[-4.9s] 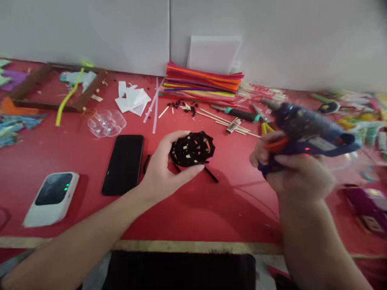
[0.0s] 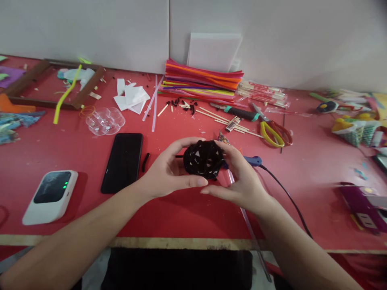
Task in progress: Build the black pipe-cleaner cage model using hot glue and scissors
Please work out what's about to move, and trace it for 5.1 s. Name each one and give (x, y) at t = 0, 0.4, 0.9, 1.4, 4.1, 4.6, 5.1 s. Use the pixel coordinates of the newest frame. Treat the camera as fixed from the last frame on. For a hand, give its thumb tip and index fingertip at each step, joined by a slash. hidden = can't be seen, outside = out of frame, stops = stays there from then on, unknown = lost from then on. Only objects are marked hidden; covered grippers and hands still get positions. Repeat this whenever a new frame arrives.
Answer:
black pipe-cleaner cage model: (203, 159) (220, 154) (220, 150) (227, 145) (224, 148) (220, 151) (203, 161)
left hand: (207, 185)/(200, 144) (160, 151)/(152, 113) (144, 149)/(135, 129) (177, 159)/(178, 162) (141, 151)/(124, 127) (141, 151)/(124, 128) (217, 194)/(199, 135)
right hand: (202, 189)/(210, 145) (212, 169)/(220, 147) (212, 166)/(222, 145) (216, 160)/(227, 140) (215, 161)/(228, 140) (211, 165)/(224, 143) (200, 174)/(206, 153)

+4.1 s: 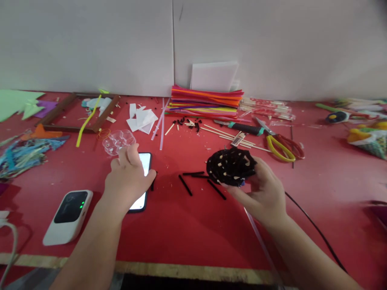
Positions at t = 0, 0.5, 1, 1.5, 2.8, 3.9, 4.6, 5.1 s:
black pipe-cleaner cage model: (230, 166) (226, 170) (209, 180) (160, 149) (194, 176) (194, 176) (195, 178) (194, 180)
short black pipe-cleaner piece: (186, 185) (186, 185) (186, 185) (186, 185) (210, 174) (211, 175) (214, 182) (214, 185)
left hand: (149, 169)/(135, 147) (149, 169)/(135, 148) (225, 218)/(204, 155) (170, 159)/(157, 137) (184, 181)/(192, 160) (189, 180)/(191, 161) (185, 177)/(193, 164) (188, 177)/(192, 165)
right hand: (222, 179)/(233, 158) (218, 184)/(229, 162) (207, 193)/(212, 172) (195, 182)/(197, 182) (218, 177)/(210, 181) (219, 185)/(210, 182) (220, 188)/(219, 180) (219, 190)/(218, 178)

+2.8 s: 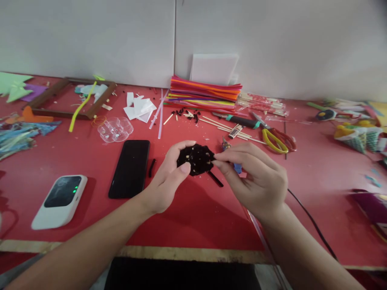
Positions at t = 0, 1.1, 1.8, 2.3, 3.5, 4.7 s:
short black pipe-cleaner piece: (211, 158) (211, 159) (215, 166) stops
right hand: (220, 159)/(211, 163) (220, 167)/(212, 162) (220, 172)/(221, 160) (220, 173)/(219, 159) (213, 167)/(217, 175) (215, 166)/(219, 175)

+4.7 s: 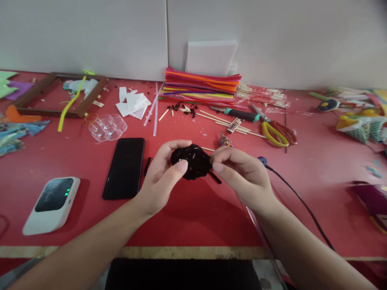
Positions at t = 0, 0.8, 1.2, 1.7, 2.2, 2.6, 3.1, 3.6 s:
black pipe-cleaner cage model: (191, 161) (193, 161) (189, 158) (183, 153) (186, 152) (190, 151) (192, 154) (192, 156)
blue hot glue gun: (226, 144) (226, 144) (226, 144) (234, 157) (275, 134) (281, 142) (268, 159) (264, 164)
left hand: (185, 160)/(188, 146) (176, 164)/(190, 146) (204, 176)/(188, 143) (196, 168)/(180, 141) (192, 167)/(182, 138) (192, 166)/(185, 139) (197, 169)/(189, 139) (198, 171)/(190, 142)
right hand: (211, 163)/(216, 173) (212, 161)/(217, 172) (237, 143)/(229, 146) (252, 166)/(238, 152) (254, 148)/(255, 139) (252, 160)/(248, 152) (239, 165)/(237, 166) (239, 170)/(239, 168)

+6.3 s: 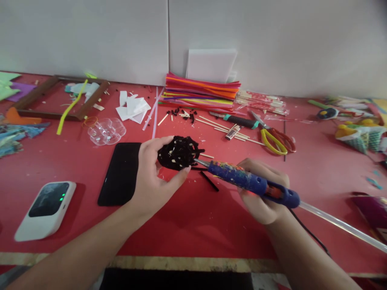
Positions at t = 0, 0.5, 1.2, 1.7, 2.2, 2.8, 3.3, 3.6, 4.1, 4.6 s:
black pipe-cleaner cage model: (178, 153) (174, 150) (168, 146) (169, 147) (182, 157) (193, 167) (193, 168) (192, 168) (198, 172) (202, 178)
blue hot glue gun: (249, 181) (247, 181) (230, 161) (225, 164) stops
short black pipe-cleaner piece: (210, 181) (210, 181) (210, 181) (208, 178) (225, 166) (213, 163) (212, 164) (211, 166) (213, 170) (215, 179)
right hand: (242, 188)/(239, 187) (240, 189)/(237, 184) (235, 170)/(228, 158) (214, 179)/(218, 178) (225, 173)/(229, 178) (214, 170)/(216, 177) (214, 170)/(216, 176) (212, 172)/(220, 178) (217, 197)/(217, 149) (209, 205)/(213, 154)

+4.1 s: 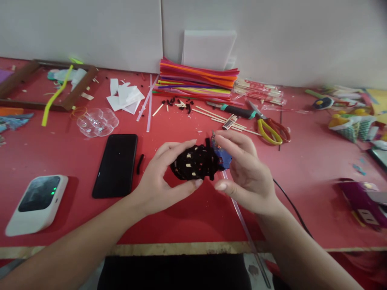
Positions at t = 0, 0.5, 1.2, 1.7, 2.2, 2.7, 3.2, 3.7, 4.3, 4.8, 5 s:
black pipe-cleaner cage model: (195, 162) (199, 168) (200, 172) (201, 172) (201, 173) (200, 172) (194, 163) (186, 165) (195, 168) (194, 165) (194, 165)
short black pipe-cleaner piece: (210, 159) (212, 166) (212, 171) (213, 172) (216, 177) (212, 174) hidden hidden hidden hidden hidden
left hand: (198, 178)/(198, 143) (200, 186)/(205, 148) (203, 192)/(206, 150) (203, 191)/(207, 152) (202, 190)/(207, 153) (201, 188)/(207, 153) (198, 182)/(192, 148) (201, 181)/(174, 155) (217, 219)/(189, 158) (212, 193)/(184, 157) (207, 196)/(187, 152)
right hand: (213, 185)/(214, 137) (206, 193)/(210, 141) (204, 199)/(207, 149) (215, 203)/(210, 150) (216, 180)/(211, 163) (212, 181)/(209, 162) (242, 157)/(238, 151) (198, 184)/(209, 178) (213, 176)/(219, 183) (213, 169)/(217, 176) (211, 169)/(217, 176)

